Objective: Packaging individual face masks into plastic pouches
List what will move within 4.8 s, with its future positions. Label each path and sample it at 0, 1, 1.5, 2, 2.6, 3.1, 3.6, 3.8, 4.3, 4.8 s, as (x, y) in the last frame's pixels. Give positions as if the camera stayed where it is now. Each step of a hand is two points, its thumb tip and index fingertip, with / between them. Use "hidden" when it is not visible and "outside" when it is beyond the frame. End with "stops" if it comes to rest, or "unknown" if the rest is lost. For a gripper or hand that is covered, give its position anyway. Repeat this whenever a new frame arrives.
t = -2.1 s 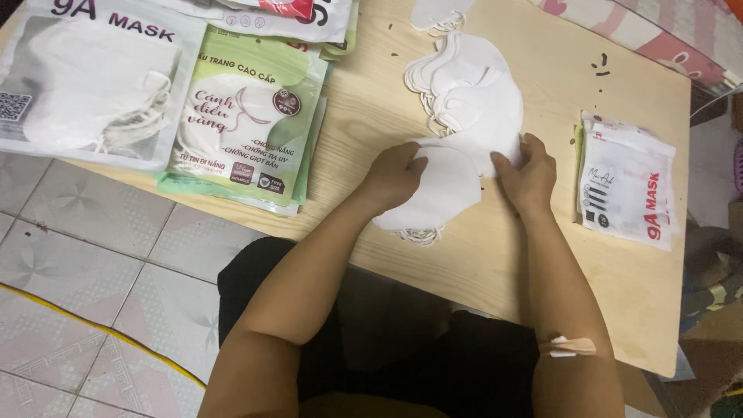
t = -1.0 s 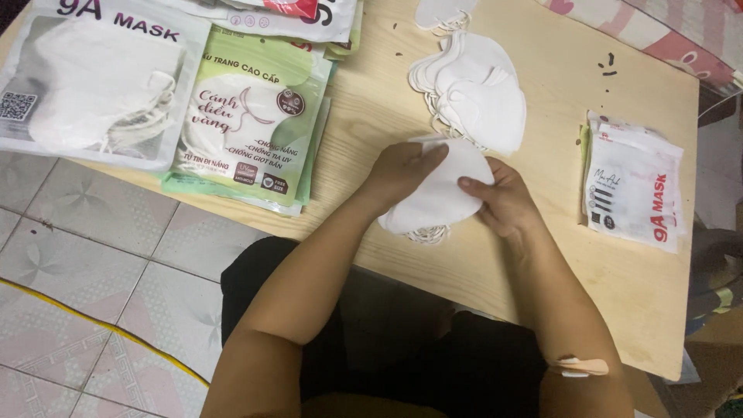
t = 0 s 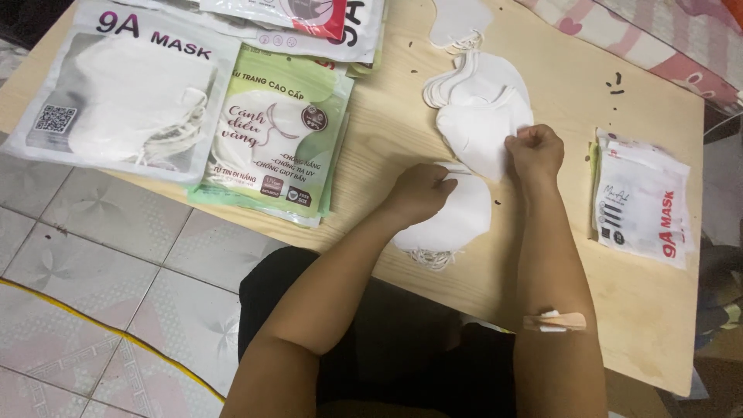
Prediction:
white folded face mask: (483, 135) (456, 217) (455, 217) (453, 216) hidden hidden hidden hidden hidden hidden
white folded face mask: hidden (501, 131) (499, 130) (500, 132) (466, 203) (454, 205) (456, 210) (455, 211) hidden hidden
white folded face mask: hidden hidden hidden hidden (498, 125) (498, 125) (491, 127) (500, 126) (518, 194) (467, 210)
left hand: (448, 174)/(448, 181) (456, 175)/(442, 181) (448, 179)/(441, 183) (450, 179)/(439, 177) (443, 162)/(441, 177) (447, 171)/(446, 181) (447, 176)/(447, 180) (449, 177)/(449, 184) (442, 178)/(422, 182) (457, 167)/(448, 178)
right hand: (508, 139)/(517, 137) (480, 188)/(484, 179) (515, 153)/(550, 140) (543, 136)/(550, 136) (506, 190)/(511, 188) (506, 169)/(507, 171) (509, 139)/(545, 125) (532, 130)/(547, 128) (557, 191)/(578, 167) (501, 198)/(506, 187)

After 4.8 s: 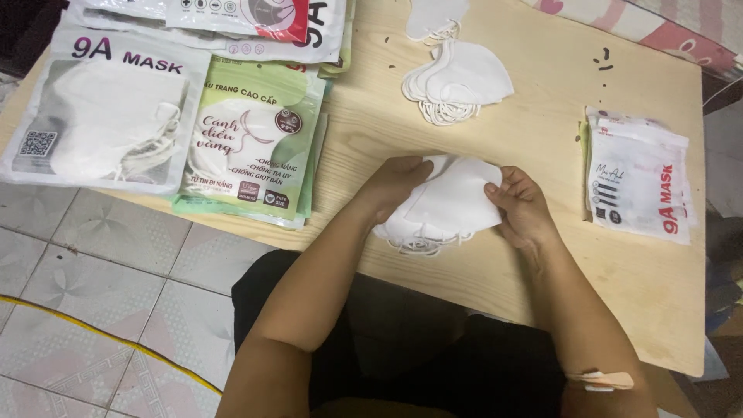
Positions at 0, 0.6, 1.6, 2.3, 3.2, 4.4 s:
stack of white face masks: (423, 211) (422, 207) (418, 215) (430, 208) (415, 194) (422, 208)
small bunch of white face masks: (437, 16) (437, 16) (437, 16) (437, 16) (437, 16) (525, 17)
white folded face mask: (453, 200) (486, 207) (472, 190) (437, 204) (418, 190) (424, 206)
left hand: (438, 157)/(434, 170) (429, 165)/(423, 171) (431, 167)/(426, 175) (432, 169)/(427, 171) (407, 163)/(404, 168) (410, 179)/(414, 179)
right hand: (486, 185)/(491, 174) (527, 180)/(535, 168) (522, 172)/(533, 173) (491, 184)/(494, 169) (476, 21)/(474, 15) (578, 73)/(580, 59)

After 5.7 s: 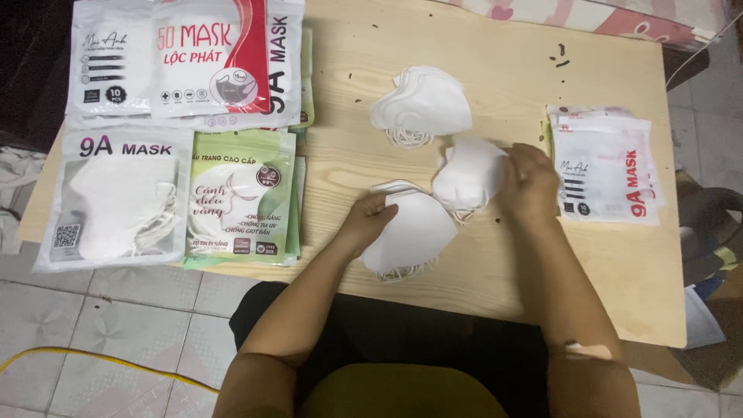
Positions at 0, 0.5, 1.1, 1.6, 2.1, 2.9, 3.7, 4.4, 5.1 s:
white folded face mask: (470, 172) (423, 219) (411, 227) (410, 229) hidden hidden hidden hidden hidden
white folded face mask: hidden hidden (463, 171) (467, 173) (456, 203) (411, 225) (399, 226) hidden hidden
white folded face mask: hidden hidden hidden hidden hidden (462, 178) (473, 192) (407, 212) (411, 219)
left hand: (393, 208)/(398, 208) (396, 200)/(400, 197) (398, 202)/(400, 200) (393, 203)/(398, 195) (396, 201)/(402, 195) (394, 194)/(399, 203) (389, 196)/(396, 192) (382, 192)/(391, 190) (390, 191)/(398, 194)
right hand: (504, 158)/(505, 152) (457, 200)/(457, 200) (479, 161)/(491, 147) (481, 166)/(490, 157) (472, 197)/(484, 170) (473, 166)/(490, 146) (499, 179)/(505, 162) (444, 172)/(447, 160) (465, 125)/(467, 118)

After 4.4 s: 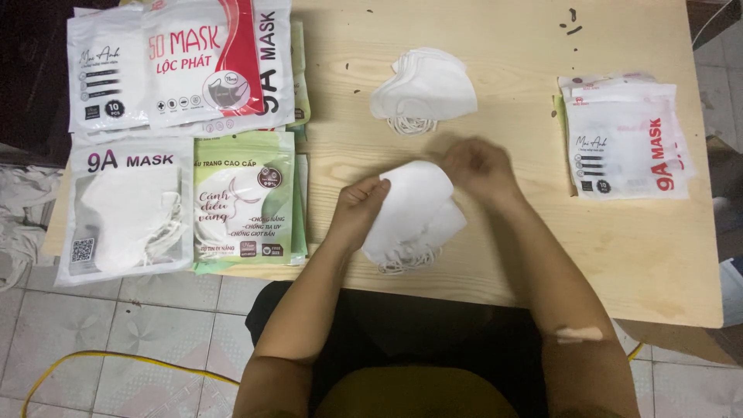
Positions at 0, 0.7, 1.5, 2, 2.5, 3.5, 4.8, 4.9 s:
white folded face mask: (427, 88) (429, 95) (415, 208) (411, 212) (411, 216) (413, 215) hidden hidden
white folded face mask: hidden hidden hidden hidden (417, 83) (422, 73) (418, 216) (418, 217)
left hand: (384, 185)/(394, 183) (393, 184)/(401, 186) (383, 182)/(395, 180) (387, 184)/(397, 183) (389, 187)/(401, 187) (398, 189)/(406, 189) (402, 196)/(402, 181) (400, 203)/(394, 169)
right hand: (447, 160)/(451, 147) (468, 108)/(470, 100) (459, 194)/(466, 191) (456, 200)/(462, 198) (462, 201)/(466, 196) (479, 79)/(479, 79) (454, 93)/(477, 84) (455, 88)/(485, 75)

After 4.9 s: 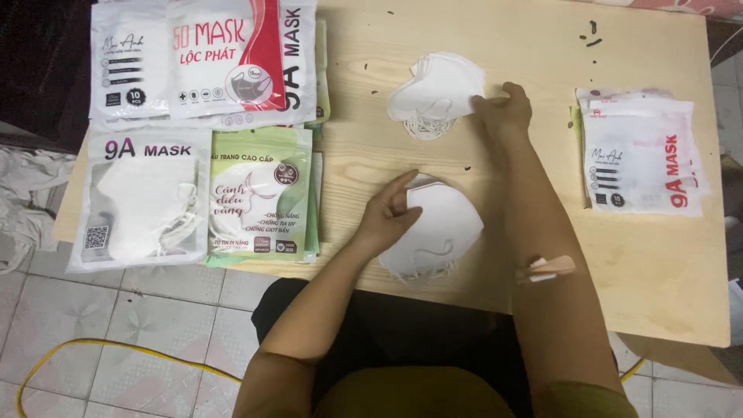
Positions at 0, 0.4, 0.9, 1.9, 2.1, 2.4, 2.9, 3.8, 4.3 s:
stack of white face masks: (432, 230) (432, 233) (429, 234) (430, 237) (429, 237) (426, 230) (467, 144) stops
white folded face mask: (440, 88) (440, 88) (455, 93) (431, 239) (425, 232) (422, 224) hidden hidden hidden
white folded face mask: hidden hidden hidden hidden hidden hidden (424, 214) (410, 225) hidden
left hand: (416, 211)/(411, 177) (421, 217)/(434, 211) (418, 217)/(429, 210) (422, 211)/(430, 202) (412, 203)/(418, 196) (392, 191)/(402, 183) (409, 195)/(412, 192) (416, 198)/(427, 198) (424, 203)/(432, 206)
right hand: (475, 98)/(506, 87) (480, 94)/(491, 91) (503, 105)/(502, 102) (476, 209)/(479, 195) (450, 237)/(458, 180) (443, 225)/(451, 185) (478, 155)/(508, 127) (479, 206)/(484, 199) (475, 187)/(481, 185)

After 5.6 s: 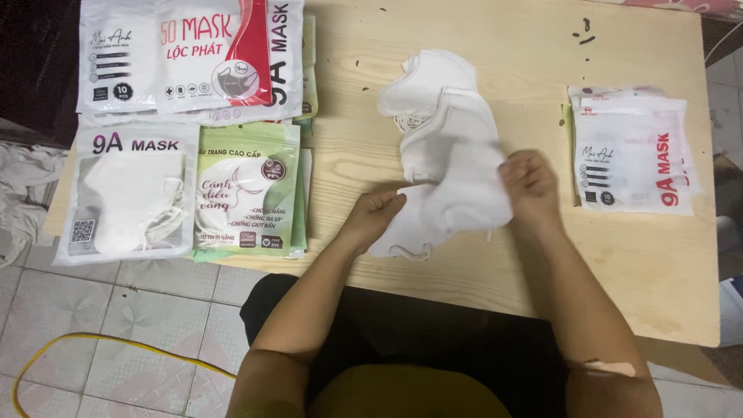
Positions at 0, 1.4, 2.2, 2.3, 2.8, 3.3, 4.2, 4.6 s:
white folded face mask: (470, 186) (423, 223) hidden hidden hidden hidden hidden hidden
white folded face mask: hidden (471, 142) (420, 218) (419, 218) (423, 220) (422, 219) hidden hidden
white folded face mask: hidden hidden (453, 141) (453, 141) (454, 142) (463, 144) (424, 214) (418, 213)
left hand: (407, 197)/(413, 203) (410, 199)/(416, 198) (403, 193)/(411, 194) (403, 193)/(411, 193) (410, 196)/(416, 198) (407, 196)/(413, 196) (397, 189)/(407, 189) (399, 192)/(407, 192)
right hand: (517, 156)/(517, 160) (515, 144)/(521, 140) (449, 204)/(452, 203) (448, 201)/(452, 203) (483, 168)/(502, 151) (523, 146)/(523, 141) (465, 197)/(464, 194) (452, 202)/(454, 204)

